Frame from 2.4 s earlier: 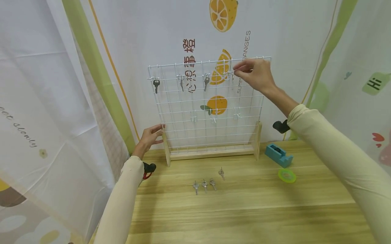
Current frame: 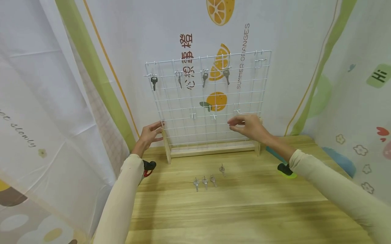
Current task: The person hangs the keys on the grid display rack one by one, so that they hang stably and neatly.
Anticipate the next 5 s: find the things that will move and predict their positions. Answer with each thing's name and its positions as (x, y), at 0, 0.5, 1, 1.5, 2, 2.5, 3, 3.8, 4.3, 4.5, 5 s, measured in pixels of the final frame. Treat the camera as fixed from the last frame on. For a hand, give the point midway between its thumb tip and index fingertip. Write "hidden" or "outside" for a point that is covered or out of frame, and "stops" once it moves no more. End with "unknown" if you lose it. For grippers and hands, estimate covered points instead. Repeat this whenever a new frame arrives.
silver key with ring: (222, 169) (222, 169) (222, 169) (222, 170) (224, 170) (231, 158) (236, 139) (252, 103) (263, 77) (265, 71) (266, 68)
right hand: (230, 127) (226, 150) (224, 161) (222, 168) (224, 164) (230, 153) (237, 134) (255, 94) (268, 65) (270, 58) (270, 53)

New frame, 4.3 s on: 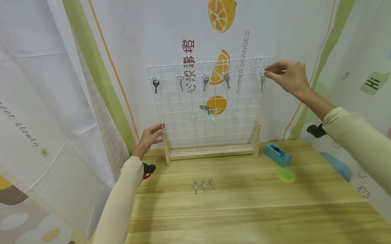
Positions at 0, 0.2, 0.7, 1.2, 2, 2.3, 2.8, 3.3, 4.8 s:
silver key with ring: (262, 82) (264, 77) (265, 73) (260, 76) (257, 75) stops
right hand: (267, 70) (268, 64) (269, 59) (264, 64) (266, 71) (266, 80) (260, 101) (253, 119) (228, 151)

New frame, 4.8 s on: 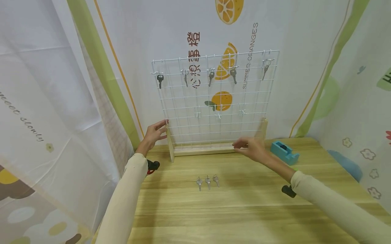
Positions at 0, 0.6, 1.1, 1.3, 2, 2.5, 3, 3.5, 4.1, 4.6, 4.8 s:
silver key with ring: (200, 183) (200, 183) (200, 183) (200, 183) (199, 184) (198, 179) (199, 160) (199, 140) (199, 123) stops
right hand: (234, 149) (218, 160) (206, 169) (202, 173) (197, 181) (197, 174) (198, 157) (198, 136) (198, 119) (197, 116) (198, 116)

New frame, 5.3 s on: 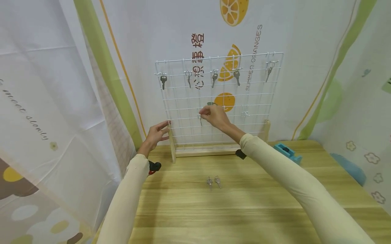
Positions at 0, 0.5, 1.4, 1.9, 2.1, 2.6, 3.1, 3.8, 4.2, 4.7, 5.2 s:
silver key with ring: (210, 182) (210, 182) (210, 182) (210, 182) (210, 182) (210, 182) (211, 182) (213, 178) (219, 167) (223, 149) (224, 130)
right hand: (200, 115) (202, 117) (210, 149) (212, 164) (211, 171) (210, 177) (208, 180) (212, 174) (217, 164) (222, 145) (225, 125)

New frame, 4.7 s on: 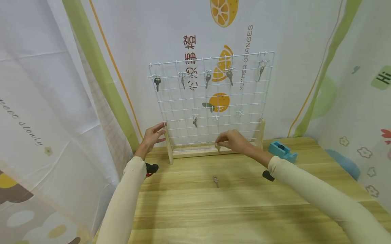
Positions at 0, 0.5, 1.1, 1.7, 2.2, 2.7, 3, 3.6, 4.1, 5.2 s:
silver key with ring: (218, 148) (219, 130) (218, 125) stops
right hand: (217, 145) (219, 125) (218, 119) (217, 117) (222, 118) (223, 130) (222, 138) (221, 159) (217, 171) (214, 179)

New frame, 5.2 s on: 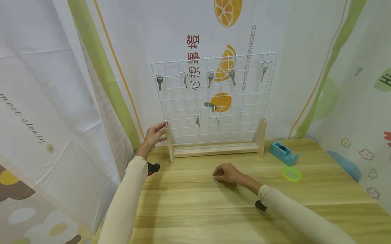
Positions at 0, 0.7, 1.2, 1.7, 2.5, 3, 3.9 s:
silver key with ring: (217, 180) (217, 180) (220, 175) (231, 157) (245, 122) stops
right hand: (215, 179) (215, 178) (221, 170) (231, 153) (247, 118) (247, 114) (246, 113)

